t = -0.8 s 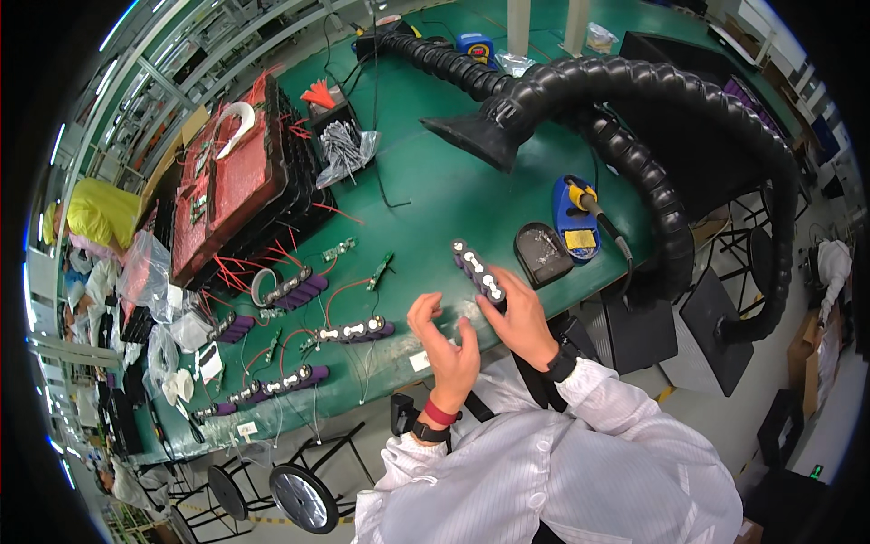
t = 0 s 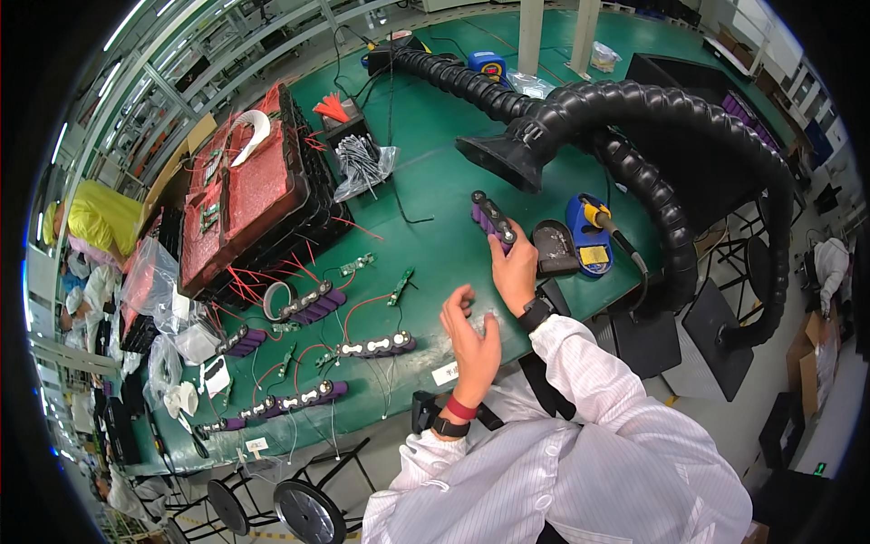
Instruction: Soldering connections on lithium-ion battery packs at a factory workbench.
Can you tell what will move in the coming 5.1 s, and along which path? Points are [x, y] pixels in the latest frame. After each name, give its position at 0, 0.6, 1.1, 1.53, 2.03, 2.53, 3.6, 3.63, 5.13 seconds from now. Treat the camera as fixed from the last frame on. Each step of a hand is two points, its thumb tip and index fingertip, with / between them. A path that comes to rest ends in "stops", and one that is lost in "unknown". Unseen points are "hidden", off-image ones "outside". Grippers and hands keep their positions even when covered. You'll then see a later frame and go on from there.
purple lithium-ion battery pack: [492, 220] [502, 239] [506, 238] [506, 238] [506, 238] [506, 238] [506, 238] [506, 238] hidden
thin black cable: [393, 177] [395, 161] [428, 130] [410, 167] [413, 155] [418, 138] [408, 133] [408, 143] [401, 118]
left hand: [486, 315]/[466, 285] [426, 210]/[414, 205] [425, 196]/[415, 182] [410, 212]/[400, 198] [415, 201]/[394, 180] [452, 213]/[417, 179] [537, 276]/[487, 254] [540, 272]/[488, 253] [517, 291]/[490, 278]
right hand: [491, 236]/[502, 220] [501, 267]/[520, 234] [554, 316]/[555, 289] [597, 360]/[591, 351] [732, 280]/[735, 272] [533, 151]/[517, 102] [406, 44]/[412, 52] [415, 38]/[421, 45] [561, 86]/[555, 67]

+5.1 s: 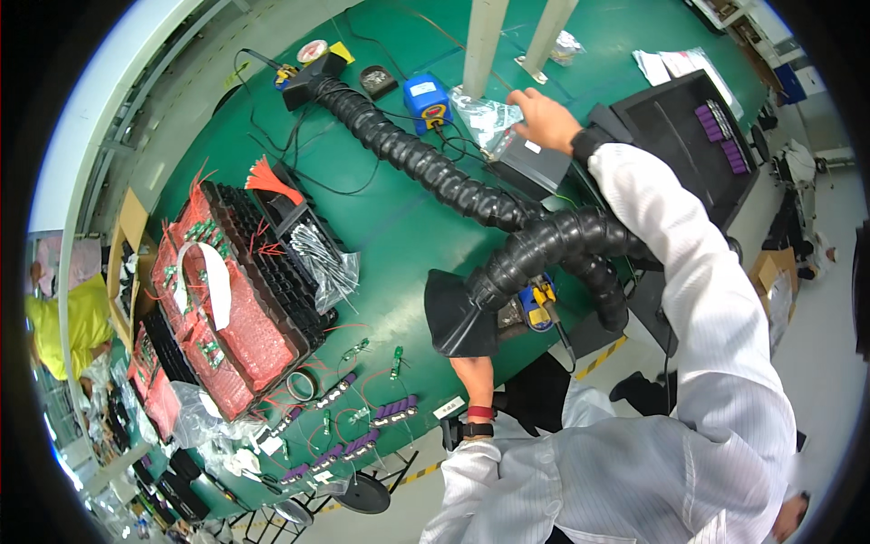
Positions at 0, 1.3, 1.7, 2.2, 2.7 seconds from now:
left hand: [481, 340]/[458, 329] [487, 381]/[473, 369] [489, 365]/[479, 357] [488, 337]/[477, 332] [455, 314]/[436, 311]
right hand: [515, 127]/[508, 101] [418, 92]/[437, 109] [426, 89]/[442, 100] [442, 79]/[455, 89] [624, 105]/[606, 82]

